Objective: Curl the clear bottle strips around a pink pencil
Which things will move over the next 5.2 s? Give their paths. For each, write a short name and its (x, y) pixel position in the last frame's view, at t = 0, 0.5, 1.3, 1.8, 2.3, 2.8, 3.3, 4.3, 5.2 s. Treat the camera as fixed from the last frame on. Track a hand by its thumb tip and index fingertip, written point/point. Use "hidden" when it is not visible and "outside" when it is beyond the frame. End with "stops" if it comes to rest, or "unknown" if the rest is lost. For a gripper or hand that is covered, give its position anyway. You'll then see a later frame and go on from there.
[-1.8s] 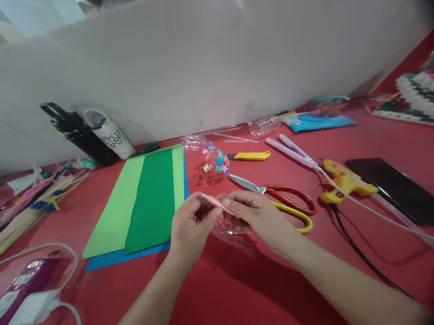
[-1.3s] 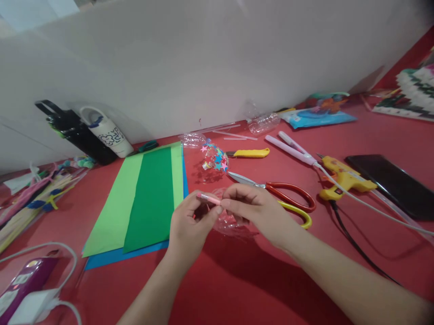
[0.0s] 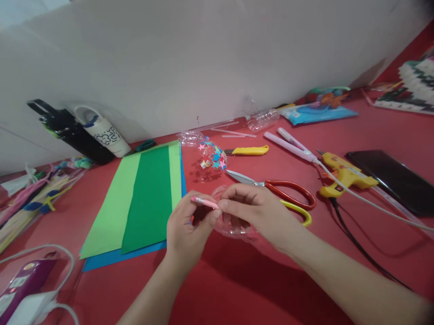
pink pencil: (216, 206) (217, 206) (219, 201) (224, 191) (225, 189) (229, 185) (253, 161) (264, 171) (248, 186)
clear bottle top with cut strips: (228, 218) (228, 220) (228, 215) (224, 211) (223, 206) (217, 195) (212, 185) (215, 187) (235, 220)
left hand: (217, 208)/(216, 209) (217, 209)/(217, 209) (216, 207)/(217, 207) (215, 206)/(220, 202) (216, 206)/(215, 204) (216, 205)/(211, 202) (210, 203)/(204, 201) (215, 205)/(206, 206) (223, 208)/(222, 209)
right hand: (219, 203)/(224, 211) (219, 207)/(226, 212) (220, 203)/(229, 213) (225, 192)/(228, 204) (230, 190)/(234, 205) (230, 189)/(233, 194) (252, 167)/(248, 164) (247, 175)/(245, 180) (229, 196)/(225, 194)

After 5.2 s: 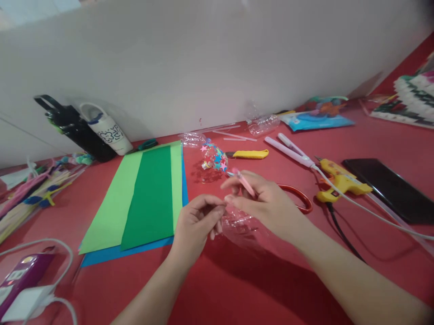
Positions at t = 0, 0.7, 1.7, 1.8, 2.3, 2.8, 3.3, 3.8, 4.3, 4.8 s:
pink pencil: (248, 187) (221, 193) (214, 200) (213, 200) (214, 200) (215, 200) (218, 204) (218, 203) (220, 201) (221, 197)
clear bottle top with cut strips: (235, 219) (218, 212) (216, 216) (215, 216) (216, 215) (215, 211) (218, 220) (217, 220) (222, 220) (219, 218)
left hand: (224, 207)/(223, 209) (216, 200)/(216, 205) (215, 201)/(214, 209) (215, 201)/(214, 209) (217, 202)/(217, 204) (216, 200)/(216, 207) (219, 206)/(220, 212) stops
right hand: (230, 196)/(226, 194) (225, 195)/(221, 208) (224, 203)/(219, 207) (224, 203)/(216, 208) (227, 203)/(219, 204) (225, 203)/(218, 207) (221, 206)/(227, 206) (222, 205)/(226, 207) (225, 202)/(227, 208) (224, 199)/(227, 203)

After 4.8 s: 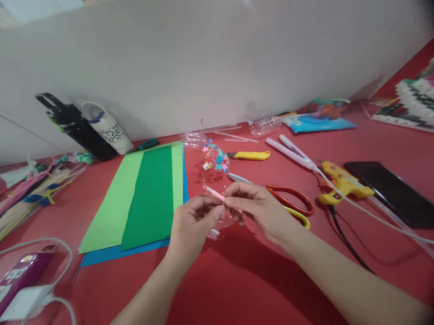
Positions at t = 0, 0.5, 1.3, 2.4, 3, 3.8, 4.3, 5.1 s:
clear bottle top with cut strips: (221, 219) (221, 219) (220, 212) (220, 213) (220, 212) (219, 209) (216, 207) (216, 205)
right hand: (226, 200)/(229, 204) (224, 202)/(226, 210) (223, 203)/(222, 208) (221, 203)/(222, 213) (222, 200)/(227, 214) (221, 204)/(223, 208) (224, 209)/(230, 211) (224, 204)/(229, 217)

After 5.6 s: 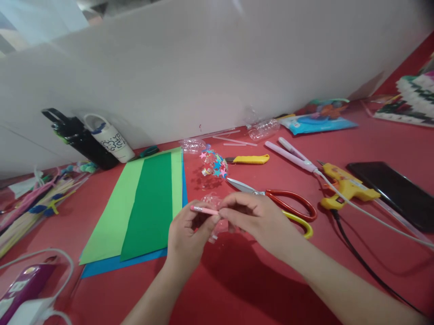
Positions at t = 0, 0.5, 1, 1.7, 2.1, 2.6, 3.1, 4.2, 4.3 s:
pink pencil: (216, 213) (215, 215) (218, 214) (216, 210) (216, 212) (218, 209) (218, 208) (245, 179) (263, 170)
clear bottle top with cut strips: (215, 216) (214, 223) (218, 227) (217, 221) (219, 226) (219, 225) (221, 227) (211, 197) (213, 196)
left hand: (216, 214)/(215, 214) (214, 215)/(214, 216) (217, 216)/(219, 217) (218, 213)/(207, 208) (217, 214)/(211, 211) (218, 213)/(211, 209) (219, 213)/(210, 206) (207, 210)/(202, 210) (207, 210)/(203, 210)
right hand: (220, 213)/(221, 217) (219, 217)/(222, 221) (221, 215)/(228, 221) (220, 210)/(222, 217) (217, 213)/(222, 220) (220, 211)/(227, 221) (221, 209)/(233, 226) (241, 187)/(241, 176) (252, 176)/(252, 170)

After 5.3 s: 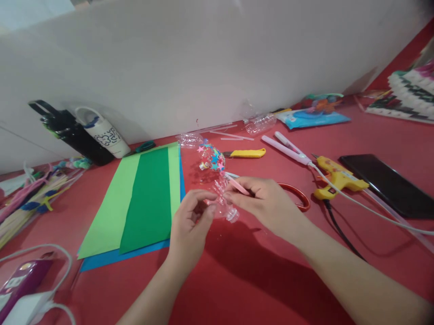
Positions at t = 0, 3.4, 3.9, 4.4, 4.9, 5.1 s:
pink pencil: (243, 190) (213, 189) (214, 188) (262, 165) (215, 201) (215, 202)
clear bottle top with cut strips: (224, 202) (221, 211) (224, 210) (218, 215) (212, 215) (212, 216)
left hand: (212, 204)/(216, 201) (222, 210)/(221, 214) (224, 213)/(222, 216) (217, 208)/(216, 213) (218, 207)/(214, 210) (219, 205)/(214, 209)

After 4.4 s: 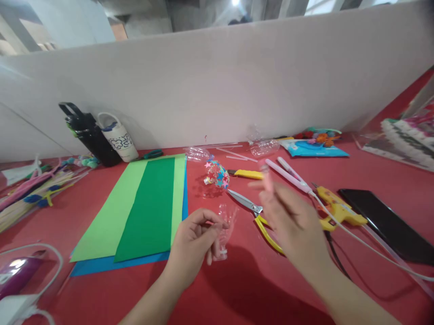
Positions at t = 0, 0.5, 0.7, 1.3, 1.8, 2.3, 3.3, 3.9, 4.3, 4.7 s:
pink pencil: (270, 190) (220, 217) (220, 219) (219, 220) (217, 219) (218, 219) (221, 222) (229, 224) (223, 222) (221, 221)
right hand: (262, 193)/(249, 192) (229, 222)/(221, 220) (228, 225)/(222, 227) (229, 223)/(227, 221) (230, 226)/(219, 226) (229, 224)/(221, 223) (224, 226)/(225, 223) (228, 222)/(231, 228) (225, 221)/(227, 226) (228, 221)/(225, 227)

